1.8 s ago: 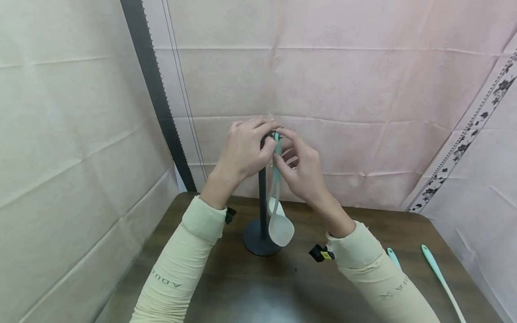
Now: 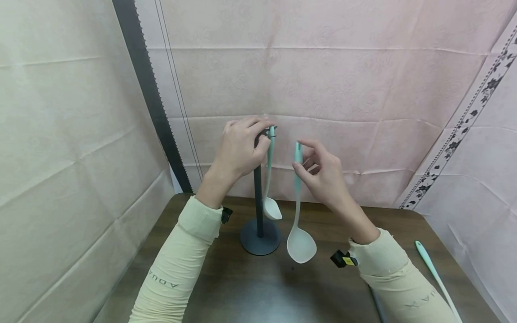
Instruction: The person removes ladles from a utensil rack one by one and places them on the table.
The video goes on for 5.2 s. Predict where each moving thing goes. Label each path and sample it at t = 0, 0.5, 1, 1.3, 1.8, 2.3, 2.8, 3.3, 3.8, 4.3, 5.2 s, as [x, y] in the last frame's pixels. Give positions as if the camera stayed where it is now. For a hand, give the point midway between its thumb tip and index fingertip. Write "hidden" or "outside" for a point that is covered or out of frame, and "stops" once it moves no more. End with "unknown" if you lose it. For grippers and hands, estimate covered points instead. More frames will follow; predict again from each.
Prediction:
white ladle with mint handle: [297, 206] [305, 215] [311, 224] [314, 230] [320, 244] [327, 256] [331, 267] [334, 274] [336, 280] [337, 283] [337, 287]
right hand: [294, 152] [300, 159] [306, 167] [308, 171] [311, 184] [316, 195] [319, 207] [321, 215] [323, 221] [323, 226] [322, 233]

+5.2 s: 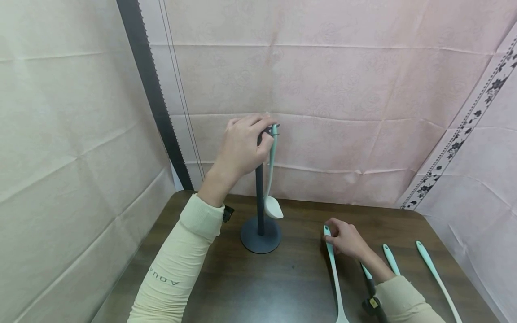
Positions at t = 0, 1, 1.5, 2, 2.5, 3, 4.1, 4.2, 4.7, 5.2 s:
right hand: [322, 232] [322, 237] [321, 239] [321, 239] [322, 241] [321, 239] [305, 201] [303, 197] [298, 179] [287, 163]

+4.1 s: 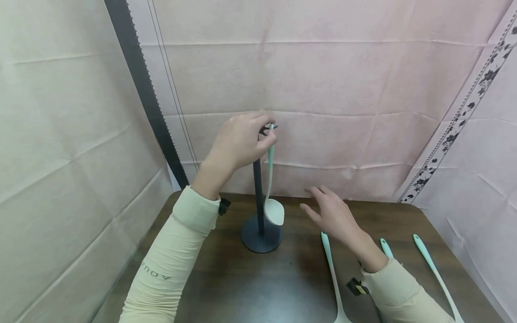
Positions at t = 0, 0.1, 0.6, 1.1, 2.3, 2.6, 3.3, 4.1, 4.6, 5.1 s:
white ladle with mint handle: [270, 180] [269, 180] [267, 181] [266, 183] [263, 187] [262, 188] [266, 194] [278, 196] [282, 199] [285, 202]
right hand: [301, 199] [299, 194] [292, 176] [281, 161] [262, 142] [262, 142] [264, 141] [276, 142] [281, 143] [284, 147]

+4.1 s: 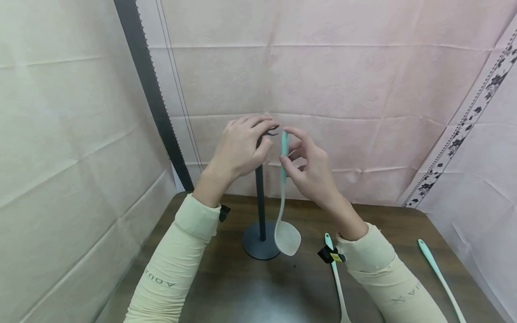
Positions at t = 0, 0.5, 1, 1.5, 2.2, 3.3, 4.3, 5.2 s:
white ladle with mint handle: [283, 197] [286, 201] [289, 204] [291, 210] [293, 220] [300, 240] [303, 258] [305, 270]
right hand: [281, 144] [286, 146] [288, 149] [290, 153] [294, 164] [296, 182] [298, 200] [297, 213]

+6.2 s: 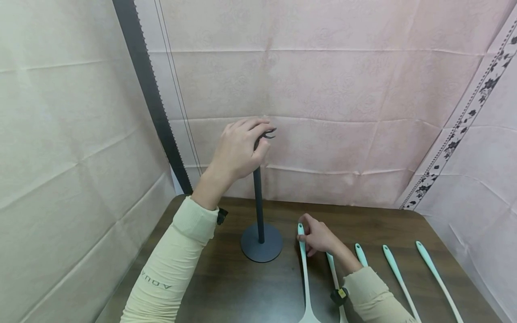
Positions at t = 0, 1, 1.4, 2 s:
right hand: [296, 230] [295, 241] stops

